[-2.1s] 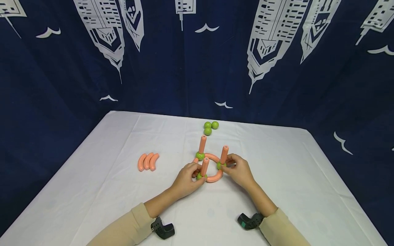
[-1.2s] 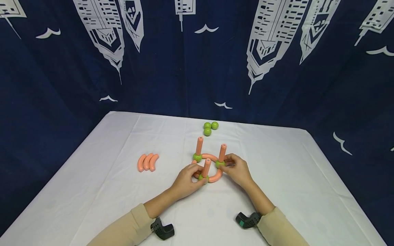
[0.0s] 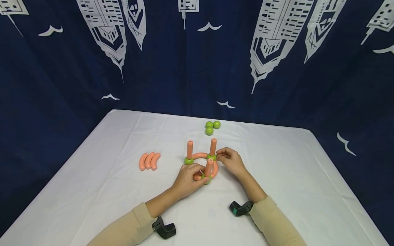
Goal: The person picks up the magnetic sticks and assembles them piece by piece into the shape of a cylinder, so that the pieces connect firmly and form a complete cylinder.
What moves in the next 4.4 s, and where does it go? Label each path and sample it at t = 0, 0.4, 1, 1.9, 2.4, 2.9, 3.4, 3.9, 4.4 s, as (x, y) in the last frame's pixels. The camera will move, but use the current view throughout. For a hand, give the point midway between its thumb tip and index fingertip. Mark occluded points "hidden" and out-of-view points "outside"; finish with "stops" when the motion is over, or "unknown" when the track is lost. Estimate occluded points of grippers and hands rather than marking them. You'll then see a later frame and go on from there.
green magnetic ball: (217, 125) (217, 125) (217, 125) (217, 124) (220, 126) (222, 128) (224, 132) (224, 140) (216, 153)
right hand: (221, 155) (224, 143) (220, 132) (221, 124) (224, 126) (225, 127) (228, 132) (227, 140) (219, 153)

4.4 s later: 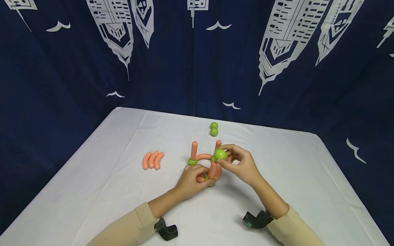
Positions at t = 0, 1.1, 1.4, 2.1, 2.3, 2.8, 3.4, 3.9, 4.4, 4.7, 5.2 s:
green magnetic ball: (220, 155) (215, 159) (215, 159) (214, 159) (213, 157) (207, 152) (197, 142) (191, 138) stops
left hand: (217, 179) (217, 179) (217, 179) (216, 177) (215, 176) (209, 169) (199, 161) (195, 157) stops
right hand: (224, 156) (229, 151) (228, 153) (219, 158) (221, 157) (224, 159) (221, 164) (217, 167) (225, 153) (223, 138) (220, 132)

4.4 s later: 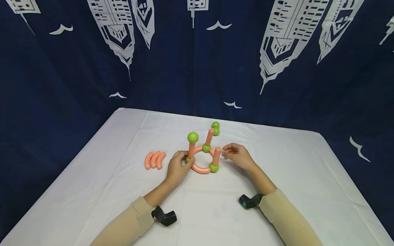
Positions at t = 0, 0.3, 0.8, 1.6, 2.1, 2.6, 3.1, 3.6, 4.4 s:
green magnetic ball: (216, 132) (216, 132) (216, 132) (220, 133) (223, 136) (225, 139) (222, 143) stops
right hand: (227, 152) (225, 138) (221, 131) (224, 135) (226, 137) (229, 140) (225, 145) (222, 150) (218, 166)

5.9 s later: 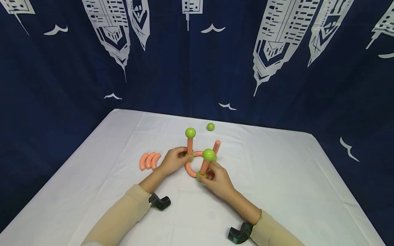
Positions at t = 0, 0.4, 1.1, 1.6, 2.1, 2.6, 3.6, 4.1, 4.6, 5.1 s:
green magnetic ball: (209, 155) (204, 154) (199, 152) stops
curved pink magnetic stick: (155, 161) (155, 161) (155, 161) (155, 161) (155, 160) (156, 158) (158, 160) (164, 156) (178, 141) (188, 137)
left hand: (196, 154) (199, 152) (202, 151) (200, 150) (175, 152) (160, 155) (164, 160) (170, 155) (185, 141) (195, 136)
right hand: (205, 175) (201, 174) (197, 173) (197, 173) (197, 173) (221, 169) (219, 163) stops

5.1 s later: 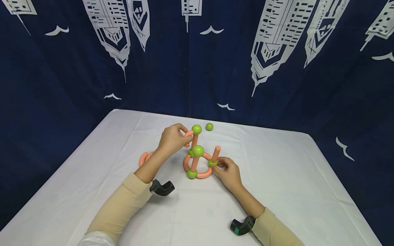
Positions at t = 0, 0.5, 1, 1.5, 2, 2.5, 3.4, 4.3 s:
green magnetic ball: (198, 151) (198, 151) (198, 151) (198, 151) (198, 151) (198, 151) (191, 146) (184, 140)
curved pink magnetic stick: (187, 137) (190, 136) (188, 136) (189, 138) (188, 138) (188, 138) (188, 133) (190, 129)
left hand: (194, 136) (197, 135) (195, 135) (190, 132) (191, 160) (200, 174) (196, 166) (189, 161)
right hand: (217, 162) (217, 162) (217, 163) (217, 163) (217, 163) (217, 163) (216, 163) (212, 169)

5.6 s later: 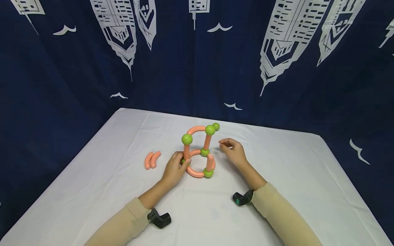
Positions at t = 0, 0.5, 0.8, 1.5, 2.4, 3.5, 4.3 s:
green magnetic ball: (216, 126) (216, 126) (216, 126) (216, 127) (222, 133) (219, 147) (214, 152)
right hand: (225, 144) (223, 134) (222, 131) (221, 127) (227, 133) (223, 146) (218, 153)

